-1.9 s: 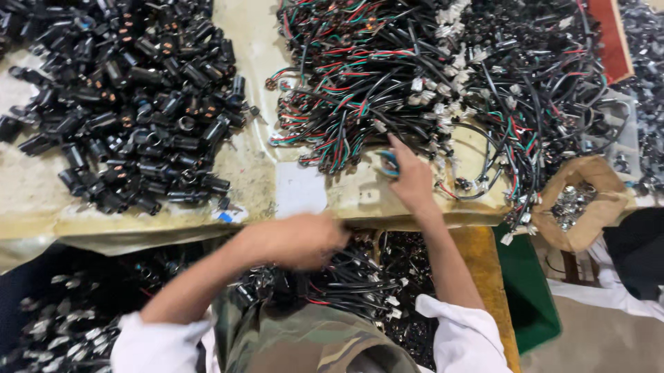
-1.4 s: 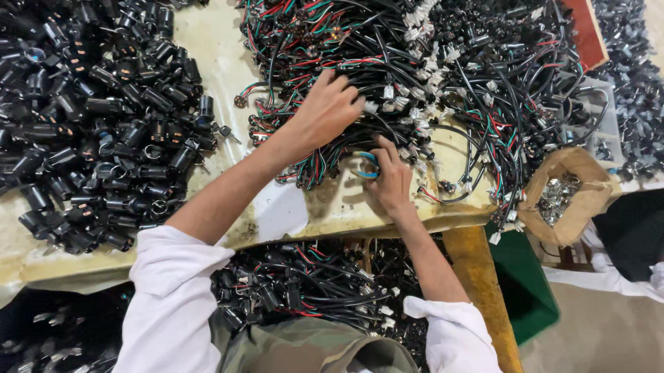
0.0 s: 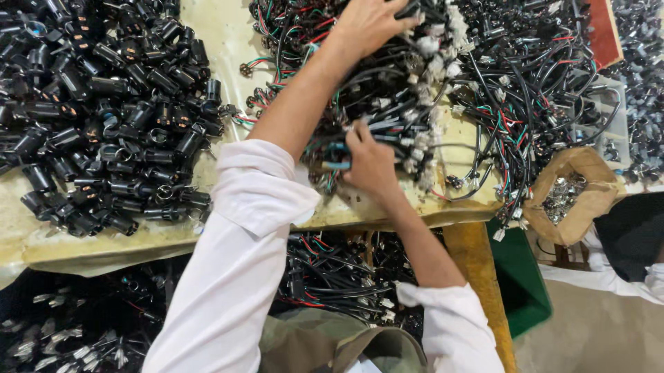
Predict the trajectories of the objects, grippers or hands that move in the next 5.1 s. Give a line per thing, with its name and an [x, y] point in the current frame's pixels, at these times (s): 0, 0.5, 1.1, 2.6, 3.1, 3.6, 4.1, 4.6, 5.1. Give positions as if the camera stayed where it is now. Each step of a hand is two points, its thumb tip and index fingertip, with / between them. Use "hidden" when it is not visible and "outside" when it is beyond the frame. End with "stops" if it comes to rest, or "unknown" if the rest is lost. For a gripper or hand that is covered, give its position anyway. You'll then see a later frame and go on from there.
blue-handled pliers: [335, 157] [345, 170] [338, 200] [335, 188] [350, 184] [414, 177] [429, 196] [379, 163] [313, 167]
bunch of black wire harnesses: [358, 119] [355, 129] [357, 151] [346, 129] [350, 116] [341, 115] stops
left hand: [394, 36]/[411, 26] [334, 120]/[370, 87] [372, 89]/[394, 73] [341, 140]/[347, 121] [356, 107]/[352, 95] [344, 209]/[352, 185] [344, 253]/[355, 229] [249, 270]/[248, 259] [151, 196]/[80, 174]
right hand: [345, 163]/[352, 134] [346, 173]/[355, 157] [336, 201]/[344, 184] [336, 174]/[342, 161] [344, 186]/[355, 175] [412, 180]/[417, 165] [412, 179]/[419, 176] [367, 165]/[380, 154] [314, 170]/[318, 158]

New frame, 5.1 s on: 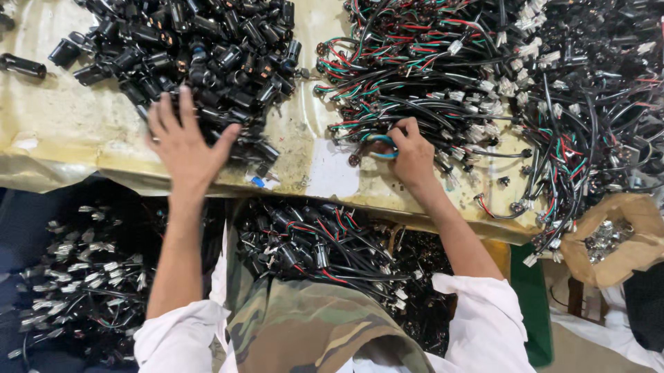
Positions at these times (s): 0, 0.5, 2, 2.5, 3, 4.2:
blue-handled pliers: [382, 146] [330, 150] [334, 172] [355, 239] [413, 249] [328, 171]
black ignition lock barrel: hidden hidden [303, 192] [326, 243] [342, 283] hidden
black cable with colored wires: hidden hidden [384, 146] [309, 179] [338, 212] hidden
left hand: [238, 129]/[188, 92] [269, 124]/[225, 89] [323, 202]/[325, 186] [334, 256]/[338, 241] [357, 291]/[342, 276] [349, 311]/[367, 301]
right hand: [382, 149]/[389, 139] [343, 147]/[339, 134] [330, 181]/[338, 166] [343, 235]/[337, 229] [440, 274]/[395, 267] [329, 178]/[331, 164]

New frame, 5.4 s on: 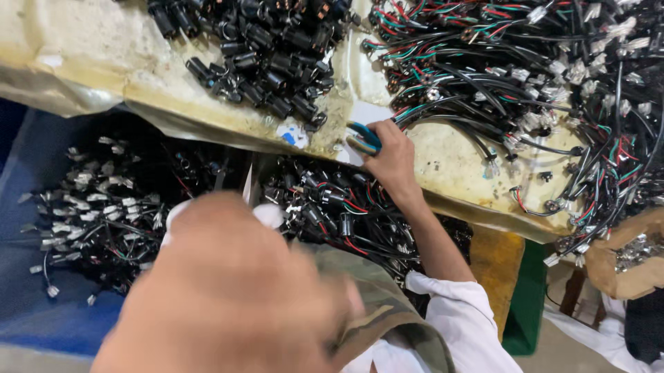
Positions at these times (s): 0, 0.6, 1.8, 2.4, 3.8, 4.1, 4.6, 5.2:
blue-handled pliers: [363, 138] [370, 146] [475, 233] [486, 263] [378, 131] [380, 137] [493, 148] [446, 185]
black ignition lock barrel: hidden [290, 81] [366, 209] [365, 247] hidden hidden hidden hidden
black cable with colored wires: [446, 120] [446, 120] [449, 143] [397, 182] hidden hidden hidden hidden
black ignition lock barrel: hidden hidden hidden hidden [330, 104] [357, 151] [346, 159] [364, 176]
black cable with colored wires: hidden hidden hidden hidden hidden [455, 120] [432, 97] [417, 123]
left hand: [394, 290]/[430, 291] [302, 99]/[294, 71] [381, 231]/[377, 215] [378, 254]/[375, 238] [340, 121]/[327, 94] [369, 167]/[366, 144] [354, 145]/[358, 154] [382, 197]/[388, 174]
right hand: [362, 147]/[370, 131] [372, 157]/[375, 134] [406, 217]/[423, 208] [469, 279]/[438, 252] [382, 146]/[387, 126] [384, 146]/[391, 130] [453, 142]/[463, 139] [404, 185]/[421, 180]

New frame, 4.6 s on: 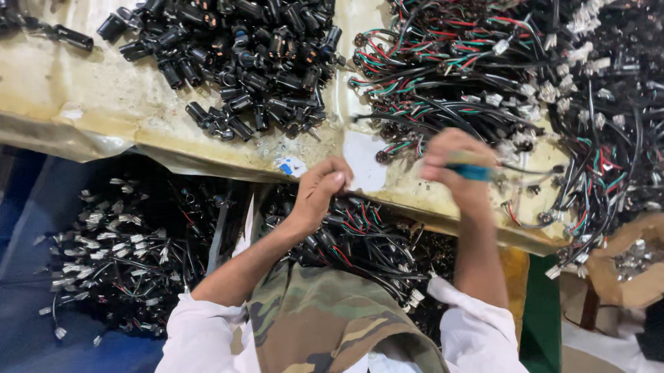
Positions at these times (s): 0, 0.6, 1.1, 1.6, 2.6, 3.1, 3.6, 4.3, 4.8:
blue-handled pliers: [467, 167] [429, 203] [381, 218] [439, 269] [369, 165] [377, 174] [411, 202] [409, 242] [481, 252]
black ignition lock barrel: [334, 186] [352, 201] [344, 223] [365, 261] hidden hidden hidden hidden hidden
black cable with colored wires: [410, 124] [399, 149] [374, 165] [379, 189] hidden hidden hidden hidden hidden
black ignition lock barrel: hidden hidden hidden hidden [296, 97] [349, 168] [350, 216] [361, 232] [370, 255]
black cable with colored wires: hidden hidden hidden hidden hidden [425, 148] [441, 129] [416, 147] [384, 193]
left hand: [340, 173]/[345, 181] [370, 220]/[373, 197] [361, 242]/[351, 230] [386, 276]/[368, 257] [311, 116]/[303, 91] [354, 185]/[358, 167] [364, 226]/[368, 220] [373, 249]/[378, 234] [379, 263]/[371, 249]
right hand: [430, 163]/[439, 161] [390, 206]/[405, 200] [359, 224]/[370, 214] [445, 287]/[412, 271] [373, 184]/[382, 159] [369, 178]/[382, 170] [396, 202]/[404, 186] [397, 246]/[400, 227] [479, 279]/[437, 255]

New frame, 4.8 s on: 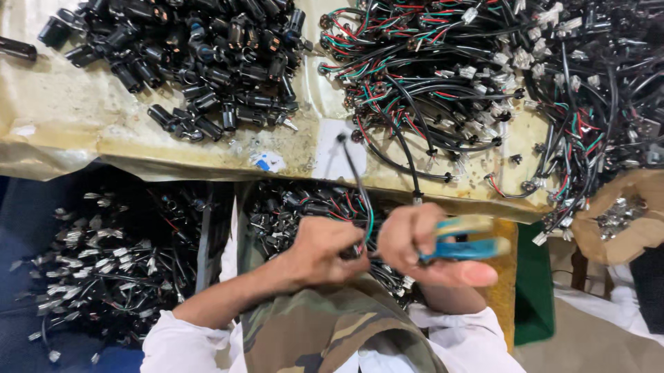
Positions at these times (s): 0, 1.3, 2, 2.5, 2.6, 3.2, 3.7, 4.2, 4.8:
blue-handled pliers: [456, 240] [385, 151] [337, 154] [331, 161] [334, 160] [336, 167] [429, 185] [363, 192] [362, 198]
black ignition lock barrel: hidden hidden hidden [297, 27] [298, 35] [310, 112] [308, 148] [308, 159] [324, 206]
black cable with colored wires: hidden hidden hidden hidden hidden [412, 132] [403, 134] [353, 150] [328, 148]
left hand: [361, 258]/[352, 245] [307, 170]/[311, 139] [298, 73]/[296, 52] [305, 58]/[307, 48] [306, 46]/[302, 32] [299, 88]/[319, 113] [305, 139]/[317, 150] [317, 166]/[319, 154] [341, 225]/[337, 209]
right hand: [454, 269]/[414, 247] [391, 138]/[387, 128] [326, 167]/[341, 157] [339, 169]/[340, 150] [342, 170]/[340, 149] [337, 178]/[340, 159] [377, 180]/[388, 171] [339, 187]/[345, 184] [336, 201]/[343, 191]

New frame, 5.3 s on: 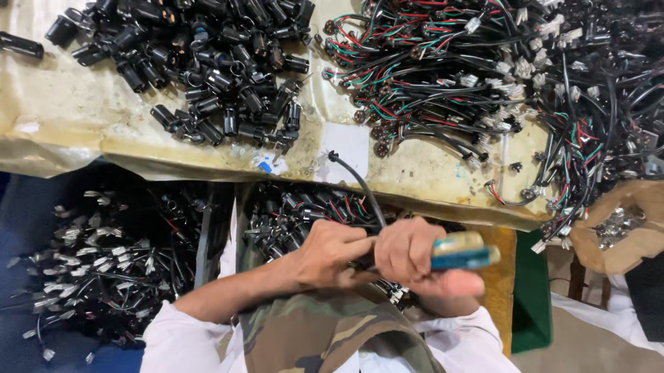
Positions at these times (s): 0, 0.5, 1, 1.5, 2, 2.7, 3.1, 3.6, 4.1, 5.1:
blue-handled pliers: [456, 253] [481, 298] [383, 113] [400, 101] [417, 108] [357, 169] [361, 168] [377, 224] [450, 242] [340, 175]
black ignition lock barrel: [363, 261] [373, 278] hidden hidden hidden hidden hidden hidden hidden hidden
black cable with colored wires: [365, 189] [378, 217] [365, 253] hidden hidden hidden hidden hidden hidden hidden
black ignition lock barrel: hidden hidden hidden hidden hidden [282, 95] [330, 138] [341, 225] [365, 262] hidden
black cable with colored wires: hidden hidden hidden hidden hidden [427, 150] [422, 141] [368, 144] [363, 193] [360, 247]
black cable with colored wires: hidden hidden [415, 106] [391, 104] [387, 111] [387, 116] stops
left hand: [378, 275]/[376, 248] [388, 283]/[375, 264] [317, 268]/[339, 239] [320, 269]/[341, 237] [350, 128]/[342, 102] [292, 103]/[280, 86] [339, 152]/[332, 125] [353, 242]/[358, 226] [372, 267]/[363, 251] [312, 131]/[295, 119]
right hand: [502, 292]/[432, 267] [493, 332]/[435, 294] [381, 109]/[388, 97] [383, 98]/[381, 95] [389, 102]/[390, 100] [365, 178]/[368, 155] [355, 176]/[366, 164] [373, 232]/[363, 220] [479, 275]/[428, 258] [335, 177]/[346, 166]

